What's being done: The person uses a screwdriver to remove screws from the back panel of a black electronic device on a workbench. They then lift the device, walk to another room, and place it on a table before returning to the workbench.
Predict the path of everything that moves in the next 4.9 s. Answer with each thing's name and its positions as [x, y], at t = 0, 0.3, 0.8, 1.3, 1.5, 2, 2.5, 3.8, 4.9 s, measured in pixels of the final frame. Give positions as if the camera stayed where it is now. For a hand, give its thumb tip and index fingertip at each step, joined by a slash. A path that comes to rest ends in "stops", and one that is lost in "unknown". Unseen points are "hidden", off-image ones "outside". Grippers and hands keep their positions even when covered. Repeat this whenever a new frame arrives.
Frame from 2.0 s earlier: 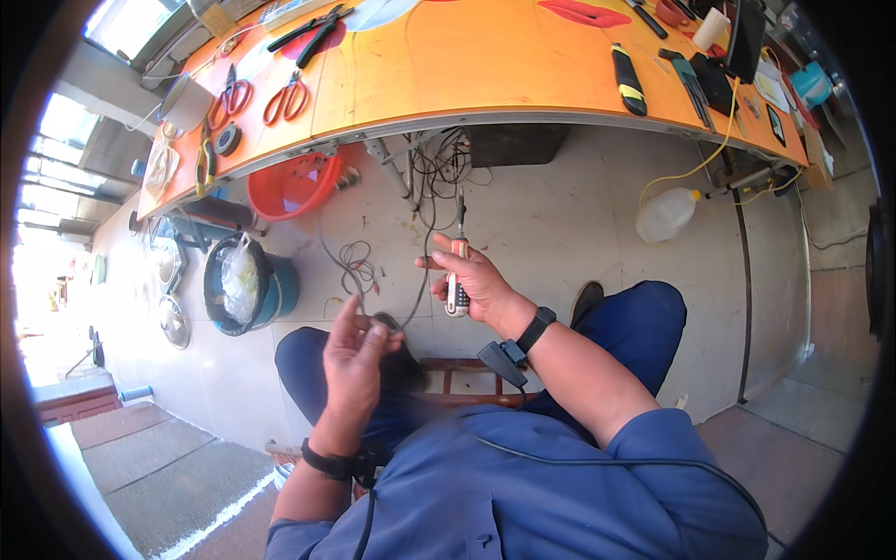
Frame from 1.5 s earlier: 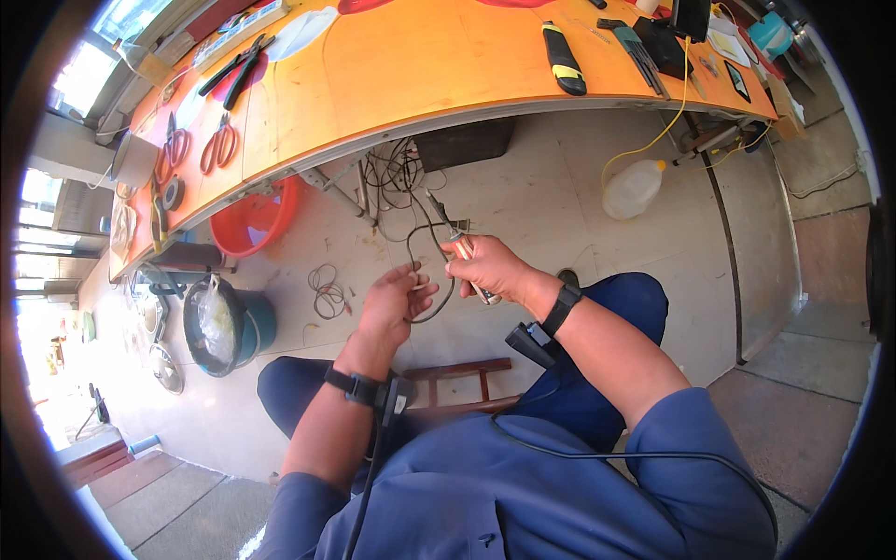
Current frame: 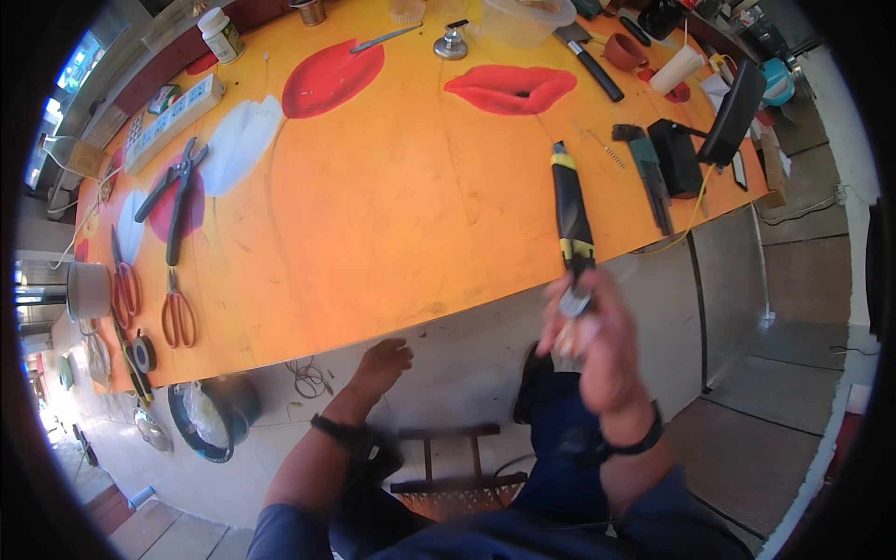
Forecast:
soldering iron with cord: [577, 284] [581, 110] [577, 114] outside hidden hidden hidden hidden hidden
left hand: [408, 352]/[408, 344] [362, 437]/[365, 429] [323, 539]/[332, 528] outside outside unknown
right hand: [569, 316]/[552, 290] [585, 138]/[596, 139] [589, 142]/[608, 123] [273, 418]/[275, 369] [201, 470]/[202, 428] [160, 490]/[160, 466] [114, 492]/[119, 480] unknown

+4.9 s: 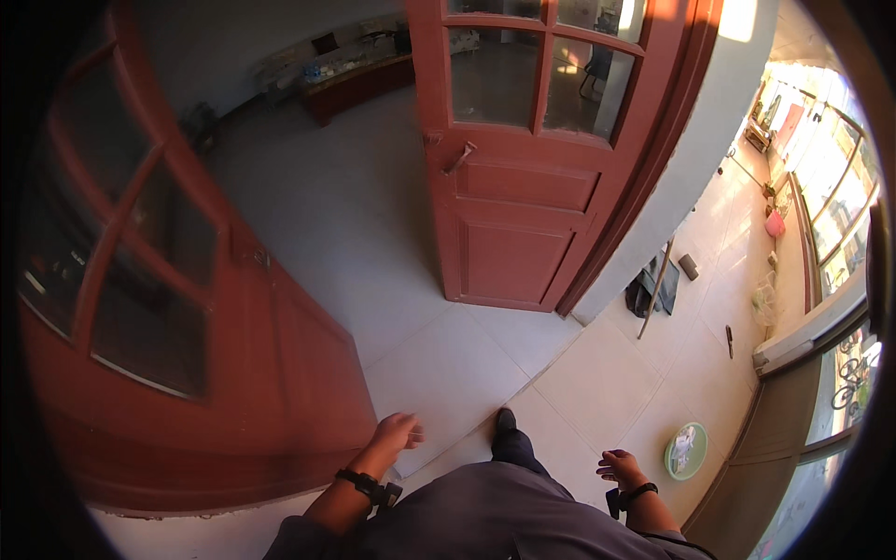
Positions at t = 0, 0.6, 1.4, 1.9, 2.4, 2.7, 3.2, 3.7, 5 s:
left hand: [413, 416]/[417, 423] [340, 330]/[347, 337] [307, 266]/[310, 272] [303, 186]/[303, 190] [331, 107]/[332, 112] [355, 91]/[354, 96] [382, 68]/[381, 72] [398, 56]/[398, 60] [428, 43]/[430, 46]
right hand: [603, 453]/[601, 455] [424, 262]/[429, 268] [392, 166]/[397, 176] [401, 120]/[404, 127] [439, 106]/[441, 113] [446, 81]/[448, 87] [457, 63]/[459, 69] [463, 51]/[469, 54] [425, 38]/[418, 36]

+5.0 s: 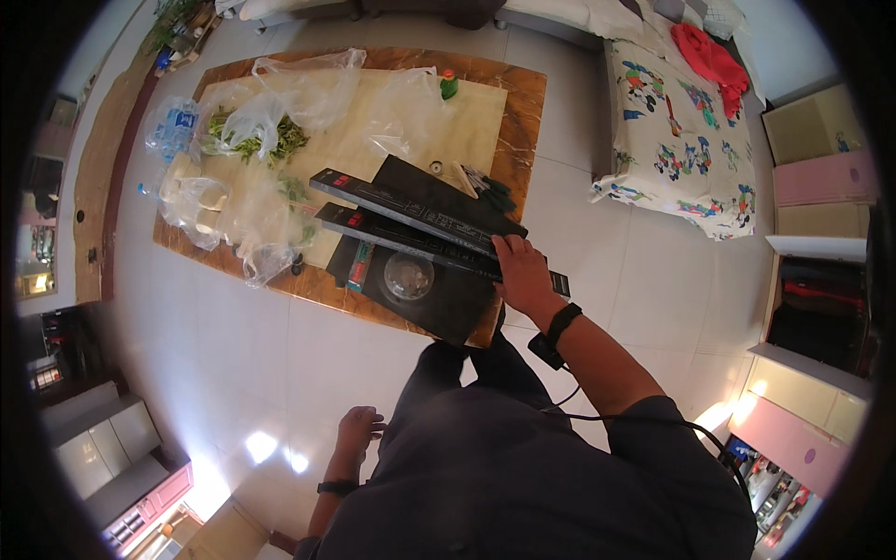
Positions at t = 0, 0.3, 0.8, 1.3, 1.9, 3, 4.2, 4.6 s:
long black incense boxes: [427, 228] [427, 213] [427, 136] [419, 147] [415, 143] [378, 153] stops
teal snack packet: [360, 266] [360, 266] [360, 266] [360, 266] [374, 255] [329, 231] stops
black speaker device with clear dome: [427, 266] [427, 266] [427, 266] [427, 266] [427, 266] [434, 253] [447, 239] [445, 239]
left hand: [369, 410]/[373, 410] [375, 407]/[379, 408] [404, 422]/[409, 422] [444, 419]/[448, 421] [375, 284]/[358, 275] [371, 310]/[387, 306] [422, 312]/[429, 306] [420, 304]/[425, 299]
right hand: [497, 282]/[498, 236] [498, 257]/[507, 227] [507, 174]/[515, 152] [465, 163]/[472, 153] [486, 167]/[489, 142] [532, 221]/[529, 226] [526, 197]/[537, 199] [525, 192]/[538, 192]

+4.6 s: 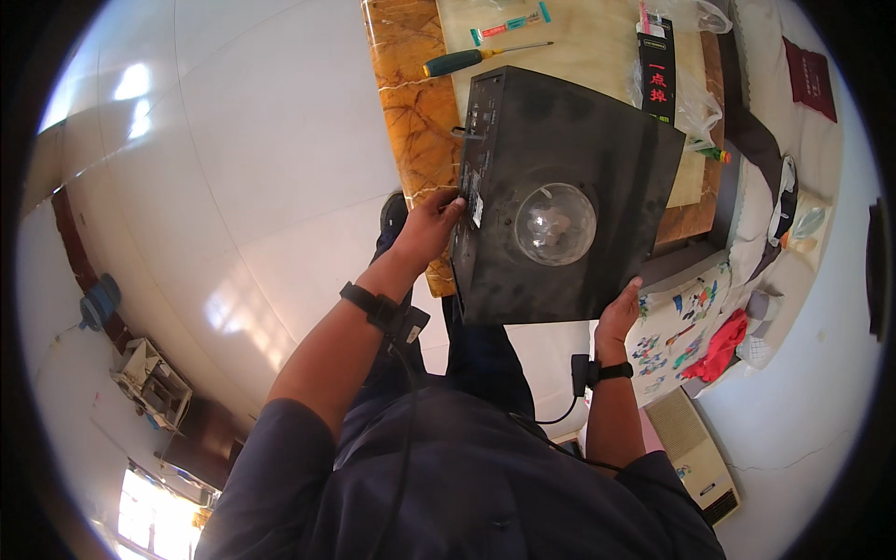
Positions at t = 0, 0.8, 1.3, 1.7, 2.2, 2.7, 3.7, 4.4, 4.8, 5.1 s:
left hand: [461, 200]/[462, 195] [465, 194]/[465, 187] [470, 199]/[468, 185] [471, 199]/[468, 184] [471, 200]/[469, 186] [472, 205]/[470, 190] [458, 209]/[458, 200] [498, 201]/[478, 176] stops
right hand: [637, 279]/[627, 276] [644, 281]/[634, 278] [649, 280]/[639, 275] [651, 277]/[637, 272] [650, 276]/[641, 272] [653, 276]/[643, 270] [655, 276]/[645, 272] [653, 275]/[640, 270] stops

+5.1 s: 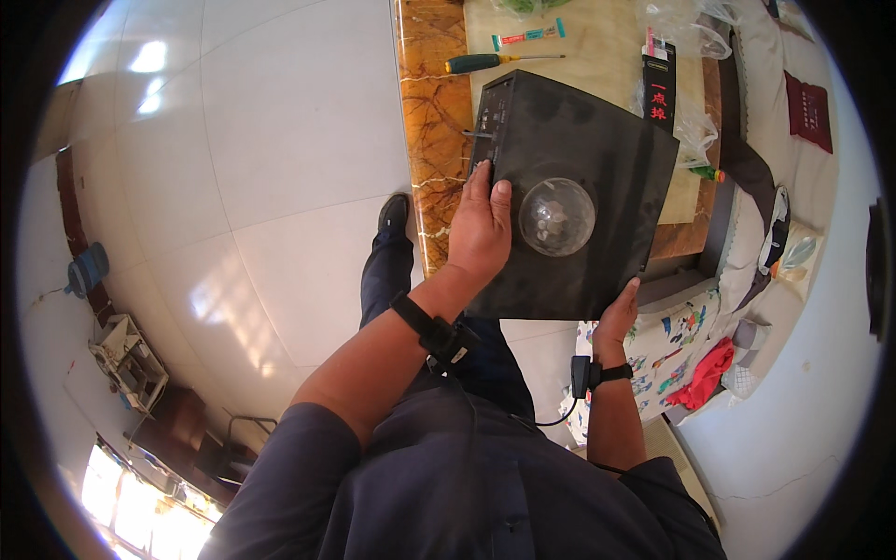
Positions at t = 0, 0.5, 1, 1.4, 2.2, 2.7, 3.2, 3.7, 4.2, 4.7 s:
left hand: [505, 184]/[485, 165] [507, 184]/[487, 163] [523, 193]/[496, 166] [530, 199]/[501, 166] [531, 202]/[501, 171] [520, 198]/[495, 167] [504, 191]/[484, 165] [499, 188]/[481, 165] [504, 199]/[489, 170] [449, 232]/[442, 211]
right hand: [636, 280]/[627, 277] [638, 279]/[629, 276] [647, 280]/[638, 282] [651, 284]/[641, 288] [651, 287]/[639, 289] [645, 283]/[635, 285] [634, 282]/[622, 281] [632, 280]/[616, 279] [649, 283]/[636, 281] [664, 289]/[651, 279]

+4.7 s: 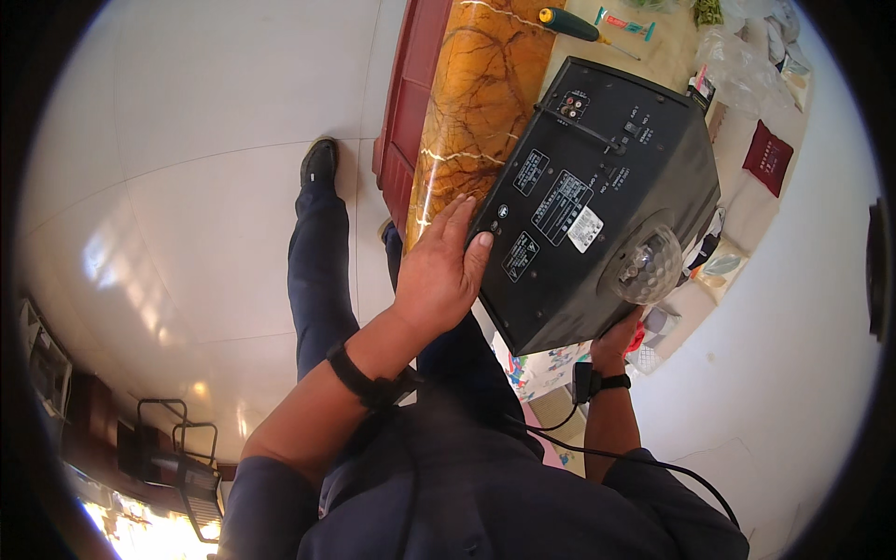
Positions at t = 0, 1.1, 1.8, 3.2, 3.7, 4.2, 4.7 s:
black speaker device with clear dome: [595, 206] [601, 217] [597, 217] [580, 209] [559, 197] [565, 197] [560, 192]
left hand: [486, 237]/[468, 200] [450, 215]/[449, 184] [447, 217]/[448, 185] [565, 189]/[524, 169] [534, 177]/[486, 158] stops
right hand: [645, 303]/[626, 287] [648, 310]/[631, 294] [645, 308]/[629, 290] [600, 286]/[583, 275] [571, 281]/[557, 263] [569, 278]/[560, 263] [552, 280]/[553, 257]

